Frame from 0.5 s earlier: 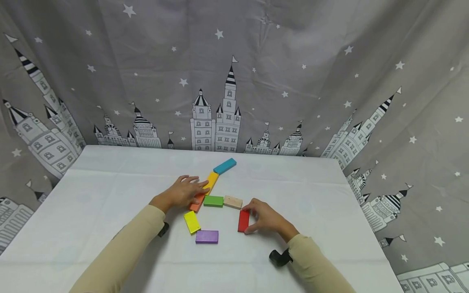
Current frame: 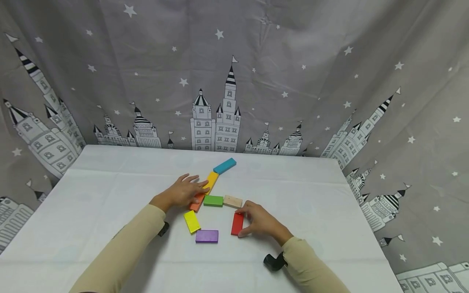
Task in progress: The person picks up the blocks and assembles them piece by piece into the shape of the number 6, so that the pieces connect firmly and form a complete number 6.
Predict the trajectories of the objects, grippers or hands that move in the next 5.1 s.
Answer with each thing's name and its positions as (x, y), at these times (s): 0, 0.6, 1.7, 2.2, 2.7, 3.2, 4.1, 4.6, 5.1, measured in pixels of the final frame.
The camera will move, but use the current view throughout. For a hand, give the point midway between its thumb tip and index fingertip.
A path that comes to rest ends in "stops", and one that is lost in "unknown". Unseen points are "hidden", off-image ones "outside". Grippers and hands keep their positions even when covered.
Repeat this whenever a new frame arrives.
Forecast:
red wooden block: (237, 224) (232, 225) (226, 228) stops
right hand: (227, 224) (221, 225) (216, 229) (219, 218) (223, 204) (224, 201) (224, 201) (224, 203) (222, 205)

